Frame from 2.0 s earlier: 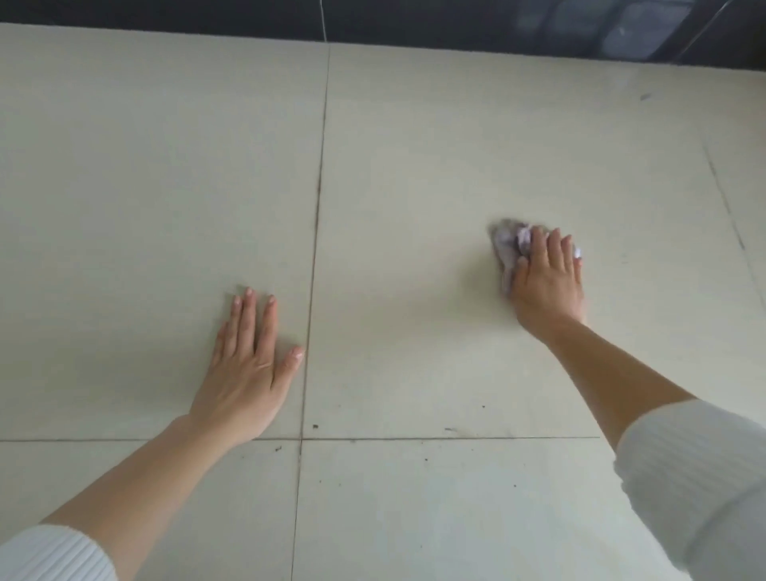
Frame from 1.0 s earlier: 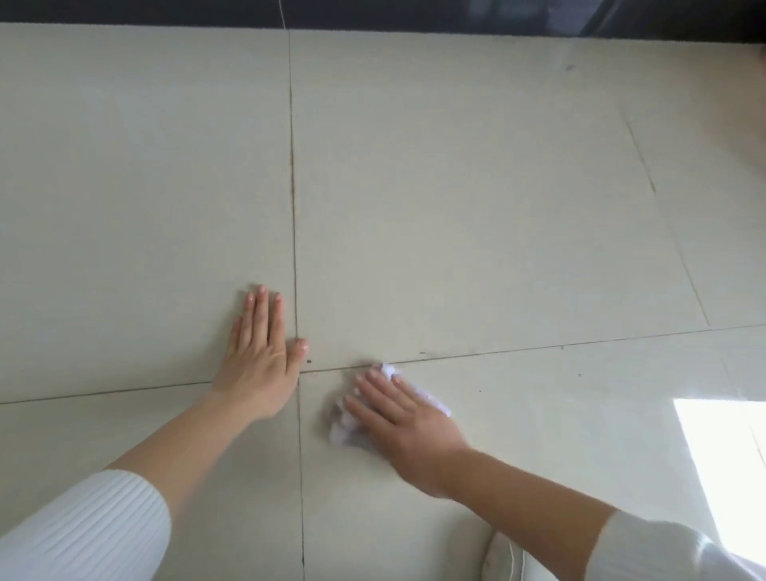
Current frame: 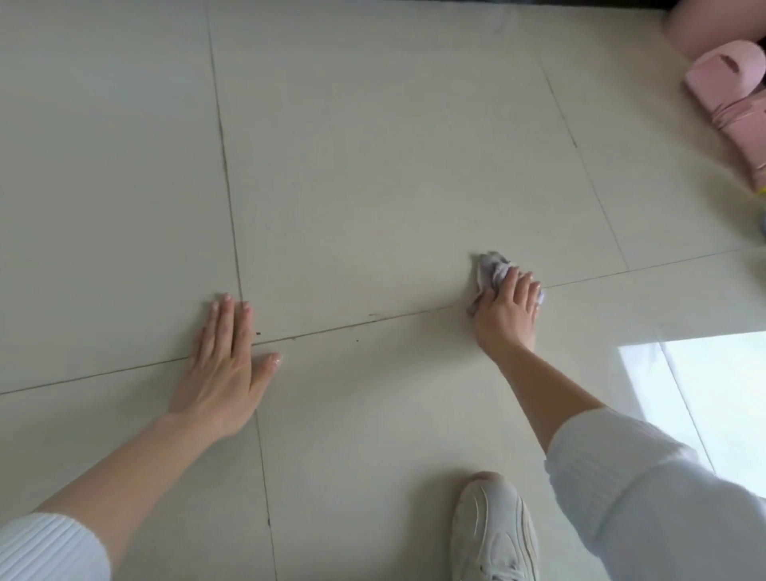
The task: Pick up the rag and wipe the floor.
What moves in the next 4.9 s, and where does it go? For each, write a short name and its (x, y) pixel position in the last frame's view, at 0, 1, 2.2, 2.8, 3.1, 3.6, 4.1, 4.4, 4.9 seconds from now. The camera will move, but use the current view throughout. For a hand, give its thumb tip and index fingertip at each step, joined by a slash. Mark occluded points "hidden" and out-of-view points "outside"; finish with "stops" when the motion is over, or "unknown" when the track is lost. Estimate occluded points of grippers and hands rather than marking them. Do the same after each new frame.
crumpled lavender-gray rag: (503, 280) (194, 391) (288, 96) (242, 57) (38, 123) (368, 155) (266, 219) (261, 179) (248, 358)
left hand: (273, 352)/(237, 301) (119, 297)/(103, 273) (89, 193)/(47, 168) (87, 193)/(48, 168) (86, 193)/(47, 170) (88, 194)/(51, 170) (97, 194)/(54, 165) (55, 310)/(17, 280) (47, 438)/outside
right hand: (490, 289)/(514, 267) (218, 394)/(169, 386) (277, 100)/(287, 74) (242, 74)/(246, 45) (63, 127)/(14, 98) (366, 168)/(381, 145) (295, 233)/(261, 195) (269, 203)/(258, 154) (263, 374)/(225, 346)

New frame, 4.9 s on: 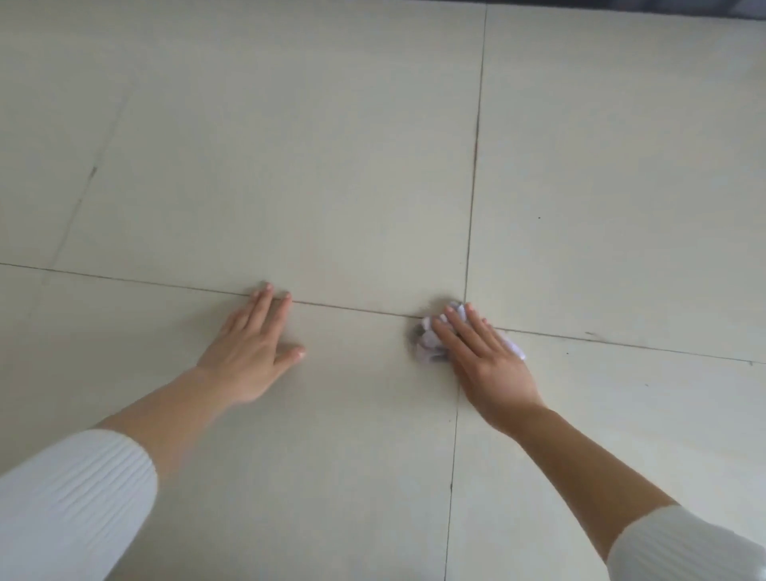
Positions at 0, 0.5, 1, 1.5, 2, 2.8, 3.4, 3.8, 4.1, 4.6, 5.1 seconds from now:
crumpled lavender-gray rag: (457, 337) (340, 372) (425, 312) (227, 375) (214, 277) (137, 263) (424, 202) (278, 214) (442, 123) (358, 148) (312, 64)
left hand: (302, 346)/(283, 289) (255, 343)/(255, 288) (186, 341)/(153, 286) (138, 334)/(124, 289) (135, 327)/(124, 290) (85, 289)/(68, 264) (181, 219)/(153, 185) (216, 176)/(172, 150) (212, 168)/(176, 143) stops
right hand: (464, 355)/(444, 319) (342, 394)/(327, 351) (421, 320)/(444, 290) (241, 378)/(229, 354) (209, 285)/(207, 257) (139, 274)/(121, 240) (410, 206)/(440, 186) (284, 221)/(275, 201) (435, 125)/(457, 107) (359, 157)/(361, 133) (305, 65)/(315, 43)

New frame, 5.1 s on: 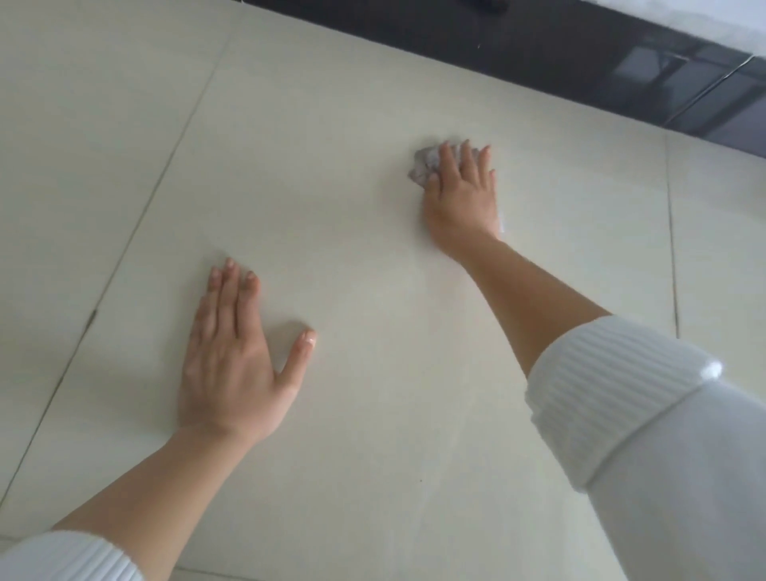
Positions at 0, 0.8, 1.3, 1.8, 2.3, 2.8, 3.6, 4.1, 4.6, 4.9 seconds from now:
crumpled lavender-gray rag: (446, 170) (415, 382) outside (210, 533) (341, 562) outside outside (40, 451) (78, 422) (121, 371)
left hand: (304, 332)/(243, 274) (302, 335)/(245, 273) (206, 520)/(209, 425) outside outside outside outside outside outside outside
right hand: (442, 173)/(454, 141) (399, 389)/(398, 338) outside/(330, 574) (210, 553)/(201, 480) outside/(350, 519) outside outside (38, 473)/(31, 397) (107, 445)/(73, 384) (114, 408)/(130, 332)

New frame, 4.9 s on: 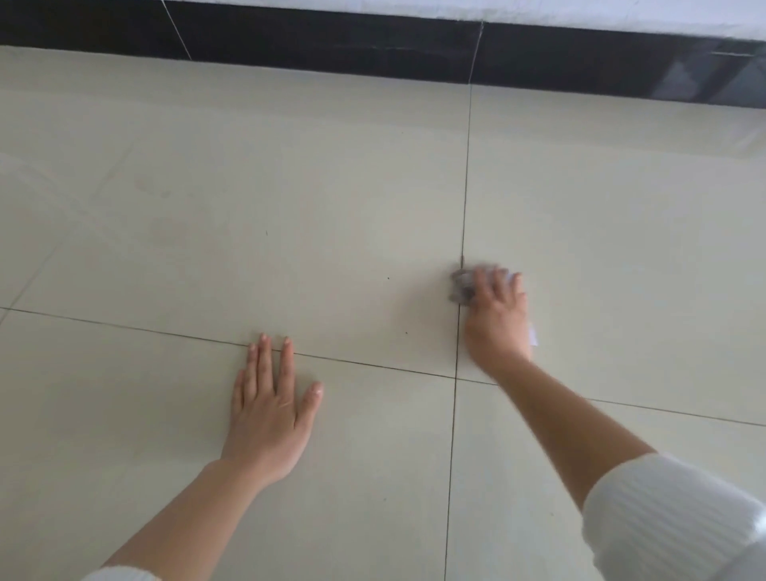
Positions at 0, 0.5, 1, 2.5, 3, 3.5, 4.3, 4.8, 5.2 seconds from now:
crumpled lavender-gray rag: (485, 291) (492, 313) (448, 230) (452, 213) (389, 176) (436, 131) (386, 148) (414, 206) (358, 188)
left hand: (311, 386)/(274, 337) (321, 341)/(282, 299) (316, 329)/(286, 295) (337, 267)/(278, 247) (339, 267)/(279, 245) (337, 263)/(276, 244) (337, 264)/(276, 244) (255, 276)/(224, 240) (209, 284)/(179, 254)
right hand: (488, 313)/(484, 268) (506, 331)/(487, 294) (438, 234)/(440, 209) (466, 223)/(444, 200) (394, 186)/(380, 157) (438, 133)/(436, 115) (376, 153)/(379, 135) (419, 209)/(409, 188) (354, 191)/(355, 168)

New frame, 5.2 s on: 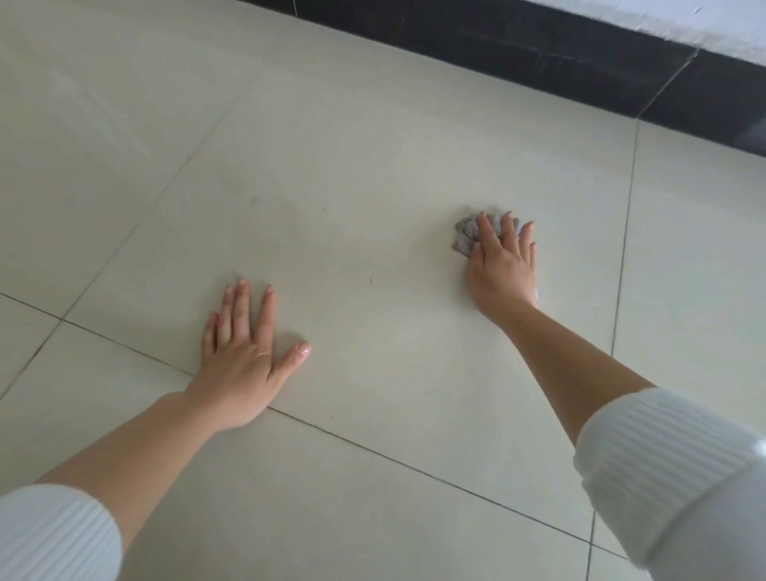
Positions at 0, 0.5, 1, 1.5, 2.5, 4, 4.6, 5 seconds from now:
crumpled lavender-gray rag: (487, 238) (357, 386) (544, 281) (320, 515) outside (306, 389) (425, 327) (178, 449)
left hand: (302, 343)/(264, 284) (306, 337)/(267, 283) (303, 340)/(264, 285) (307, 346)/(271, 287) (218, 459)/(227, 389) (76, 457)/(94, 362) (128, 397)/(125, 334) (121, 362)/(133, 322)
right hand: (483, 243)/(487, 211) (367, 403)/(338, 370) (536, 310)/(554, 260) (328, 554)/(301, 484) outside/(242, 563) (311, 414)/(325, 361) (434, 347)/(455, 303) (194, 461)/(168, 415)

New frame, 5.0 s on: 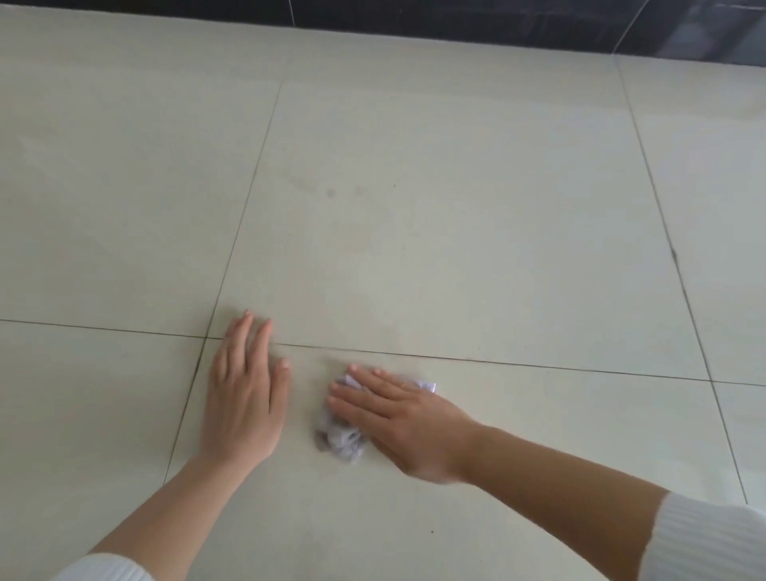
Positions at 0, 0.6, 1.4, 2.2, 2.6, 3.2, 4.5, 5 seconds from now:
crumpled lavender-gray rag: (359, 416) (454, 183) (379, 171) (398, 106) (322, 235) (283, 201) (468, 289) (345, 481)
left hand: (282, 356)/(267, 325) (273, 263)/(244, 234) (274, 262)/(248, 235) (273, 263)/(247, 235) (274, 262)/(250, 238) (274, 265)/(250, 240) (228, 408)/(207, 356) (197, 484)/(175, 427)
right hand: (375, 422)/(339, 390) (464, 195)/(464, 162) (397, 184)/(384, 150) (404, 118)/(411, 91) (337, 233)/(310, 221) (300, 206)/(272, 181) (484, 311)/(475, 261) (380, 485)/(325, 454)

